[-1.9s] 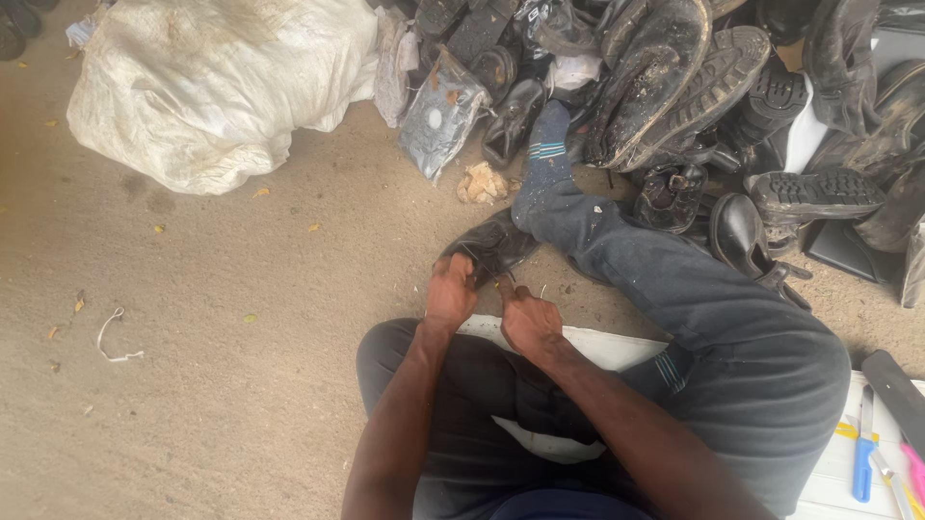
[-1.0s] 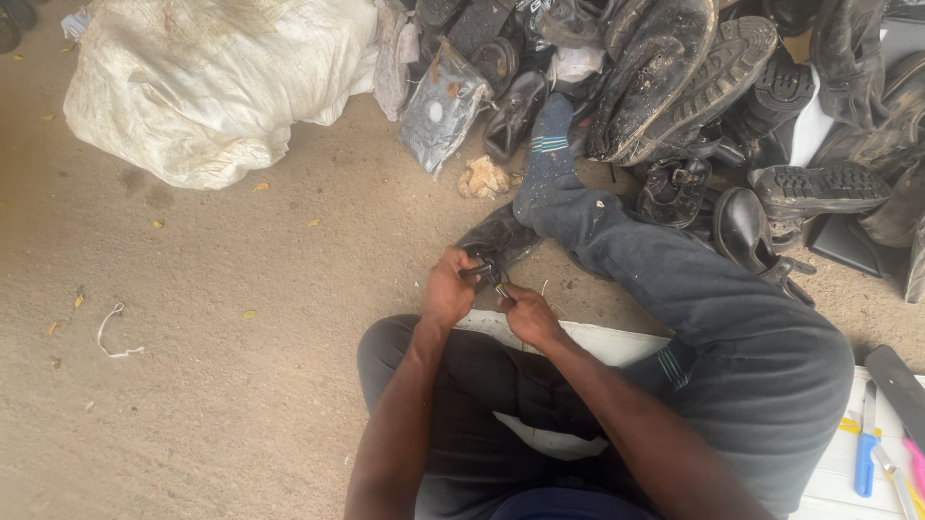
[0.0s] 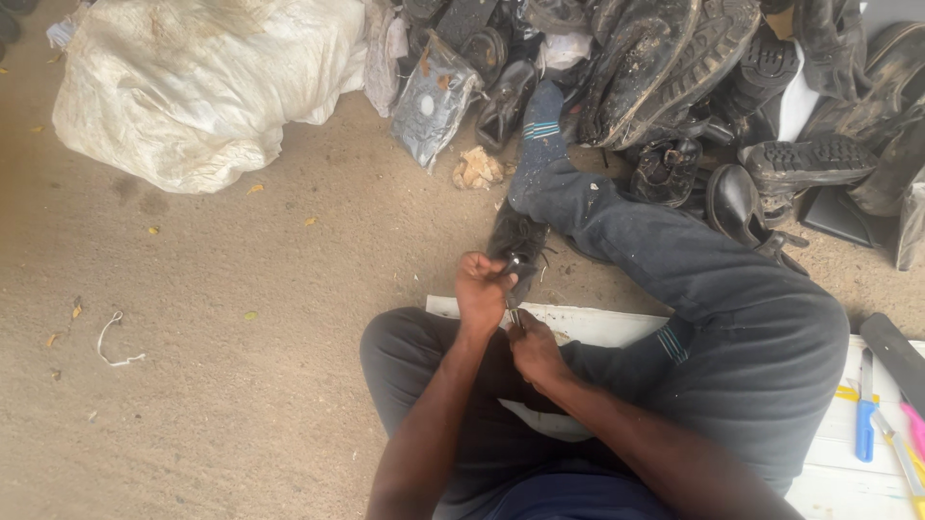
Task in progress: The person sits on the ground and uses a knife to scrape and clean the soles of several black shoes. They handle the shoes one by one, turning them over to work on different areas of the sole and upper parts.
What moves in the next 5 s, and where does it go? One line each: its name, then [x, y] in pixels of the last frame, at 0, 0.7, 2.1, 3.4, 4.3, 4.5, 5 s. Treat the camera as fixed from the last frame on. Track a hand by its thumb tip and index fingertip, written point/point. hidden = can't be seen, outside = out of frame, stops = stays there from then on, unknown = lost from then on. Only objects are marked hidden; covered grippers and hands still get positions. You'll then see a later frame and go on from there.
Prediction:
black lace-up shoe with white-stitched sole: [516, 248] [552, 254] [541, 254] [554, 247] [544, 255] [545, 252] [482, 220]
knife with black and yellow handle: [515, 316] [570, 317] [575, 318] [625, 411] outside outside [625, 320]
black insole: hidden hidden hidden [533, 310] outside stops
left hand: [512, 276]/[489, 261] [562, 258]/[538, 254] [548, 284]/[538, 278] [541, 326]/[529, 341] [531, 300]/[529, 297] [544, 317]/[544, 313] [537, 258]/[542, 244]
right hand: [509, 325]/[506, 327] [561, 321]/[558, 316] [577, 334]/[569, 323] [633, 433]/[635, 430] [913, 388]/[916, 398] [918, 359]/[913, 370] [633, 331]/[620, 340]

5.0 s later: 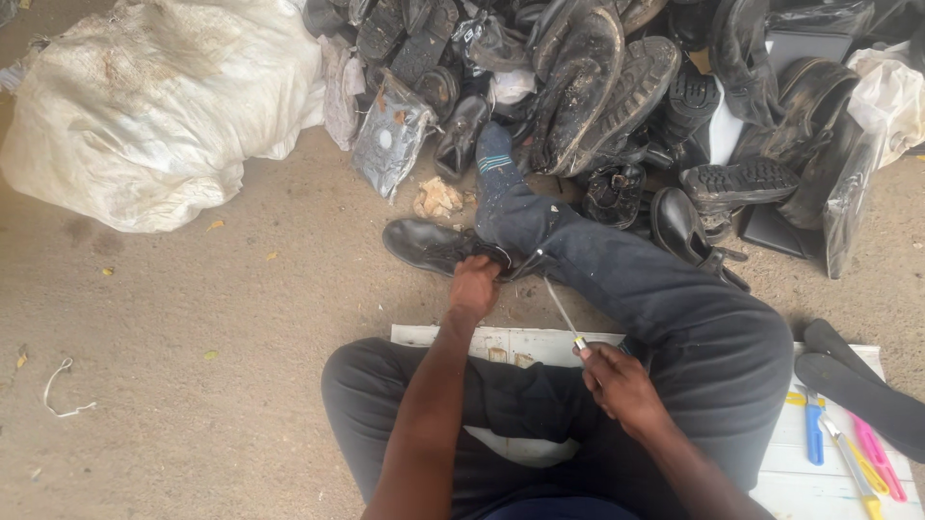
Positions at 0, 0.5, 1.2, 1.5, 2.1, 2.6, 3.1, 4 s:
black lace-up shoe with white-stitched sole: [441, 248] [432, 244] [432, 245] [434, 243] [439, 245] [439, 268] [441, 279] [447, 275]
knife with black and yellow handle: [578, 341] [526, 301] [499, 299] [490, 305] [463, 321] [509, 317] [496, 296] [461, 337]
left hand: [496, 283]/[500, 269] [495, 267]/[490, 260] [489, 259]/[488, 255] [480, 252]/[479, 249] [441, 240]/[440, 232] [465, 264]/[459, 264] [474, 262]/[467, 270] [435, 241]/[434, 245]
right hand: [585, 351]/[575, 360] [532, 308]/[525, 314] [502, 302]/[495, 304] [490, 305]/[479, 309] [474, 313]/[464, 325] [516, 323]/[505, 328] [497, 304]/[496, 312] [462, 352]/[466, 363]

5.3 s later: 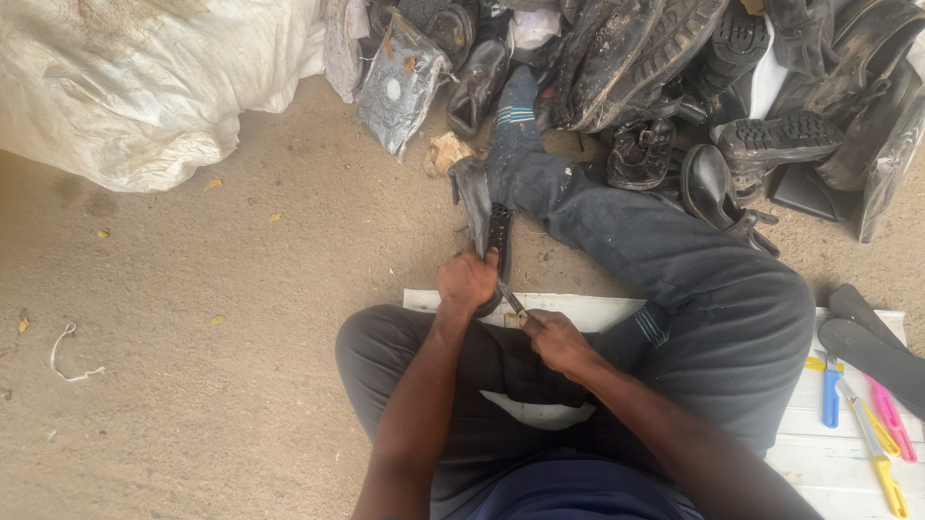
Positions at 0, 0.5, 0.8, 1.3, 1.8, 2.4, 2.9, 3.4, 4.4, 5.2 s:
black lace-up shoe with white-stitched sole: [493, 257] [498, 260] [510, 260] [532, 252] [507, 259] [507, 267] [507, 252] [515, 243] [499, 280] hidden
knife with black and yellow handle: [522, 312] [519, 335] [524, 354] [529, 323] [544, 299] [492, 226] [506, 310] [516, 281] [710, 196] [599, 221]
black leather shoe upper: hidden hidden hidden [477, 242] [458, 251] [457, 254] [442, 267] [500, 321] hidden hidden
left hand: [491, 247]/[471, 253] [488, 242]/[475, 257] [489, 241]/[488, 261] [480, 244]/[489, 249] [442, 261]/[403, 226] [470, 217]/[465, 217] [431, 223]/[427, 225] [478, 261]/[472, 259] [467, 290]/[477, 295] [485, 124]/[466, 115]
right hand: [522, 319]/[524, 338] [522, 340]/[523, 358] [519, 355]/[519, 355] [519, 336]/[518, 339] [540, 306]/[535, 294] [496, 236]/[499, 233] [516, 315]/[512, 313] [508, 321]/[505, 286] [688, 215]/[679, 201] [588, 234]/[591, 232]

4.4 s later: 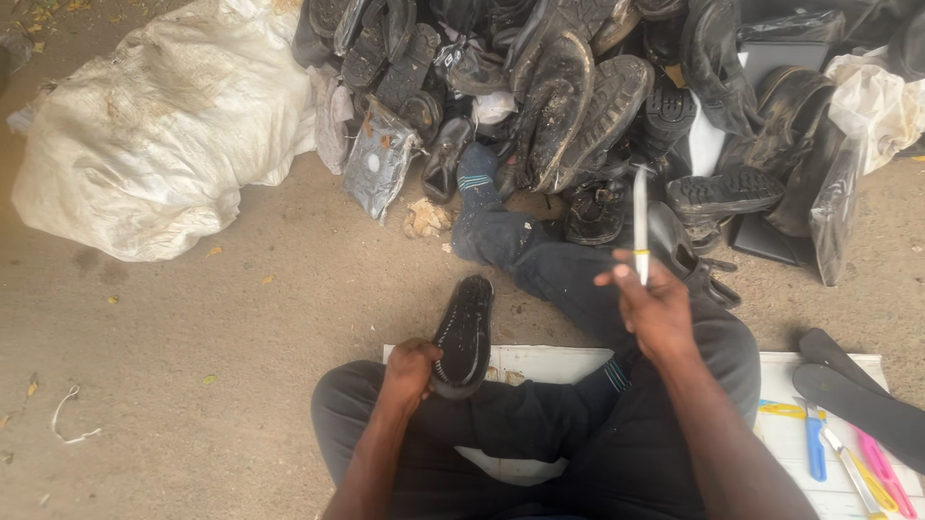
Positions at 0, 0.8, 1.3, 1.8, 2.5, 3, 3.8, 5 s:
knife with black and yellow handle: [640, 253] [555, 276] [555, 274] [525, 322] [440, 304] [444, 308] [447, 314] [446, 337]
small black strap shoe: [447, 159] [445, 151] [411, 283] [433, 279] stops
left hand: [432, 346]/[442, 350] [454, 190]/[437, 183] [403, 314]/[392, 308] [427, 306]/[422, 305] stops
right hand: [621, 271]/[616, 257] [544, 288]/[550, 286] [546, 290]/[551, 282] [528, 338]/[531, 318] [448, 321]/[450, 302] [456, 326]/[452, 303] [463, 331]/[459, 311] [446, 346]/[448, 343]

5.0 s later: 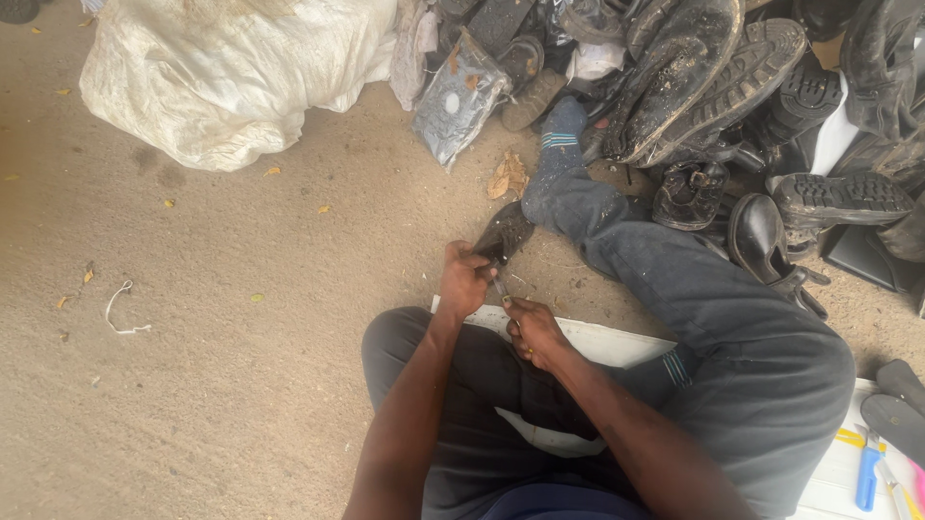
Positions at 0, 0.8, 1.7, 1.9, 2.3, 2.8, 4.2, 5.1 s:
knife with black and yellow handle: [506, 299] [543, 320] [530, 310] [526, 302] [512, 294] [544, 322] [546, 285] [541, 288]
small black strap shoe: [500, 240] [516, 242] [518, 240] [519, 242] [519, 243] [524, 248] [494, 268] [500, 256]
left hand: [493, 268]/[486, 261] [538, 271]/[534, 262] [542, 267]/[541, 262] [538, 263]/[538, 259] [523, 244]/[522, 235] [518, 291]/[517, 277] [517, 216]/[511, 229] [519, 233]/[510, 233]
right hand: [507, 308]/[505, 305] [540, 331]/[539, 323] [525, 314]/[522, 313] [518, 307]/[513, 311] [502, 300]/[498, 300] [539, 328]/[535, 334] [546, 295]/[548, 290] [536, 294]/[539, 287]

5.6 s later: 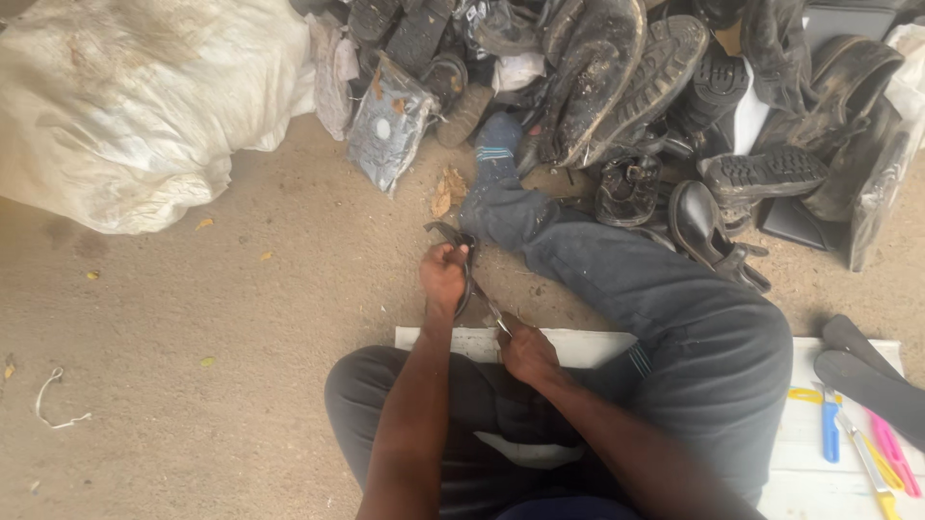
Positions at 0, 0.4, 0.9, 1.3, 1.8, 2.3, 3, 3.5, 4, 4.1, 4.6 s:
knife with black and yellow handle: [500, 321] [513, 302] [506, 283] [501, 303] [494, 331] [497, 343] [488, 277] [460, 252] [490, 289] [483, 281] [478, 290]
left hand: [467, 245]/[456, 247] [486, 257]/[467, 243] [468, 242]/[460, 250] [459, 240]/[454, 246] [454, 242]/[450, 244] [430, 247]/[433, 243] [419, 282]/[411, 261] [453, 275]/[436, 266] [448, 278]/[435, 280] [450, 277]/[436, 273] [444, 288]/[435, 289]
right hand: [499, 333]/[501, 318] [513, 312]/[517, 303] [502, 291]/[502, 283] [500, 308]/[497, 307] [490, 337]/[489, 333] [492, 356]/[498, 355] [490, 285]/[489, 262] [468, 269]/[463, 247] [488, 295]/[484, 272] [486, 291]/[482, 268] [480, 298]/[477, 277]

